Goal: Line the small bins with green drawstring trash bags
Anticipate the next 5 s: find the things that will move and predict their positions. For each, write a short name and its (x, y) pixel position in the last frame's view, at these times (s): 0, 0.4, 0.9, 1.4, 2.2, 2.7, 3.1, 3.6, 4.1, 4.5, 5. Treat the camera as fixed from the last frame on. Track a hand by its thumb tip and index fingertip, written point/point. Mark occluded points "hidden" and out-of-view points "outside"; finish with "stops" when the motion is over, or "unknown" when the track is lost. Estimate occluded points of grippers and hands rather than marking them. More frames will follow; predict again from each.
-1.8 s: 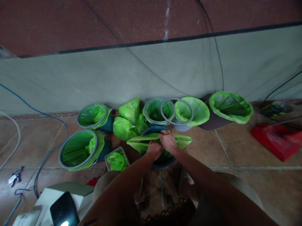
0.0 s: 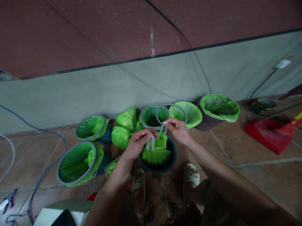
left hand: (153, 133)/(153, 136) (143, 125)/(143, 130) (155, 123)/(154, 127) (164, 139)/(165, 144) (171, 141)/(168, 141) (166, 141)/(166, 142) (165, 141)/(168, 144) (161, 136)/(163, 141) (158, 142)/(163, 141) (156, 134)/(162, 134) (151, 133)/(153, 136)
right hand: (165, 124)/(164, 125) (168, 119)/(168, 121) (147, 148)/(150, 150) (161, 126)/(163, 132) (168, 118)/(166, 118) (176, 114)/(176, 113) (167, 120)/(164, 119) (161, 140)/(164, 141) (165, 141)/(162, 141) (159, 140)/(156, 139) (167, 137)/(167, 140)

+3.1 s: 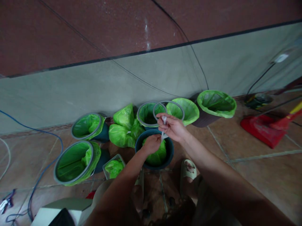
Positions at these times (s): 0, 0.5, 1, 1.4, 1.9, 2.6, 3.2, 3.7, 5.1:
left hand: (161, 139)/(164, 142) (157, 134)/(159, 139) (154, 140)/(159, 139) (152, 133)/(158, 132) (147, 131)/(149, 134) (159, 137)/(158, 137) (157, 135)/(155, 136) (155, 138)/(155, 137) (149, 143)/(150, 140)
right hand: (162, 118)/(159, 117) (157, 138)/(161, 138) (161, 139)/(158, 139) (155, 138)/(152, 137) (164, 134)/(164, 137) (159, 137)/(155, 135) (158, 136)/(159, 139) (157, 142)/(160, 145) (164, 136)/(165, 140)

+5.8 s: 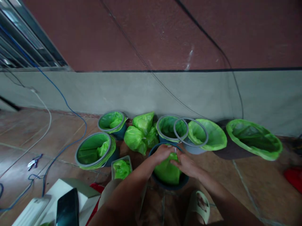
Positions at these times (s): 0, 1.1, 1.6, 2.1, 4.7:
filled green drawstring trash bag: (168, 169) hidden (133, 130) (135, 140) (130, 140)

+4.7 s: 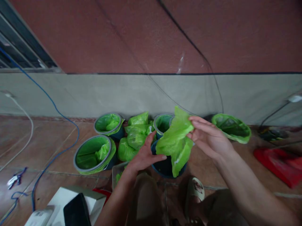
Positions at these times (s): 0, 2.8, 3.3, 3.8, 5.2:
empty green drawstring trash bag: (177, 140) (187, 147) (178, 151) (186, 146) (189, 152)
left hand: (162, 158)/(156, 133) (160, 125)/(155, 122) (152, 131)/(148, 127) (174, 129)/(170, 124) (175, 132)/(178, 133)

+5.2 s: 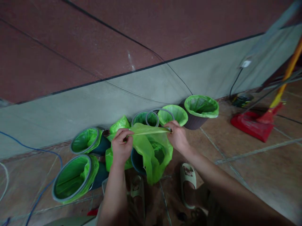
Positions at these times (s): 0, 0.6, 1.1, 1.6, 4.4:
empty green drawstring trash bag: (151, 149) (142, 139) (139, 140) (144, 127) (163, 171)
left hand: (130, 135)/(134, 135) (99, 138)/(100, 135) (94, 142)/(95, 138) (72, 129)/(74, 123) (111, 189)/(109, 170)
right hand: (170, 132)/(163, 128) (171, 128)/(170, 128) (171, 134)/(173, 134) (211, 102)/(214, 99) (206, 153)/(197, 142)

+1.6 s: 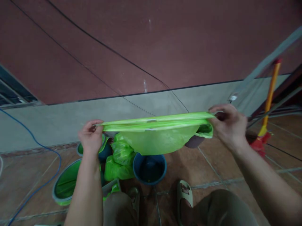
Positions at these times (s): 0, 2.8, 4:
empty green drawstring trash bag: (156, 134) (165, 172) (134, 170)
left hand: (105, 129)/(105, 125) (123, 181)/(124, 165) (103, 162)/(102, 165)
right hand: (201, 123)/(202, 121) (199, 162)/(192, 153) unknown

